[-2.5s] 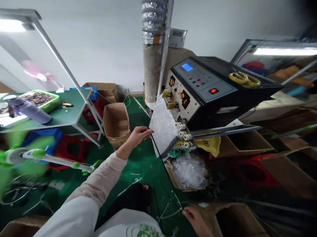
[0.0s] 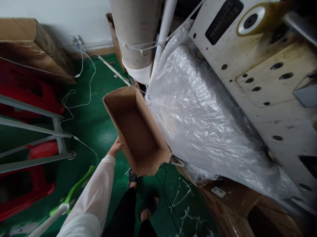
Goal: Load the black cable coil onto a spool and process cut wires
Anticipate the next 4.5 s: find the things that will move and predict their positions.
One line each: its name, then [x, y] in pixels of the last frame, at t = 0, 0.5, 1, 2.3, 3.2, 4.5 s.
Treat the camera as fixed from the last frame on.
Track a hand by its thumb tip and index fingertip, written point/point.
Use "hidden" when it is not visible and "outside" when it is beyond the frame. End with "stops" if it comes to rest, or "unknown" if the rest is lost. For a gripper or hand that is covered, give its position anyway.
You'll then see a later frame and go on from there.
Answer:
empty cardboard box: [137, 130] [135, 129] [147, 161] stops
left hand: [127, 143]/[124, 134] [134, 150]/[129, 145] unknown

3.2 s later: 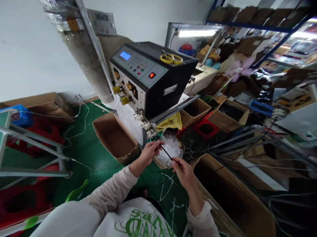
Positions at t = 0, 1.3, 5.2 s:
black cable: [166, 153] [150, 135] hidden
left hand: [161, 140]/[164, 144] [143, 122]/[140, 124] [117, 72]/[119, 81]
right hand: [172, 162]/[171, 161] [155, 142]/[157, 142] unknown

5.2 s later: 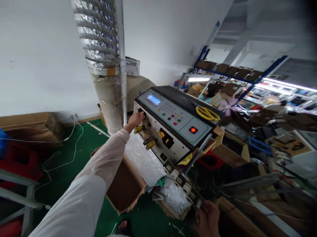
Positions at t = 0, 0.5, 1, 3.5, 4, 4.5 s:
black cable: hidden [196, 204] [196, 205] [194, 214] [202, 221] hidden
left hand: [143, 113]/[142, 119] [144, 119]/[142, 118] [156, 116]/[162, 113] unknown

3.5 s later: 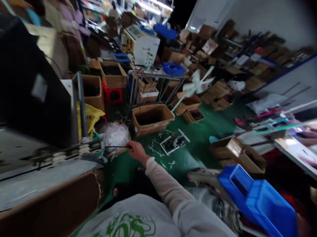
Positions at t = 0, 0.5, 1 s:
right hand: [128, 149]/[125, 147] [128, 147]/[124, 144] [149, 149]/[146, 145]

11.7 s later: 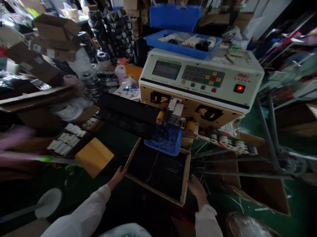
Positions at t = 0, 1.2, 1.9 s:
cardboard box of cut black wires: [158, 170] [152, 165] [152, 165]
left hand: [130, 167]/[125, 166] [143, 130]/[142, 120] [143, 140]/[150, 134]

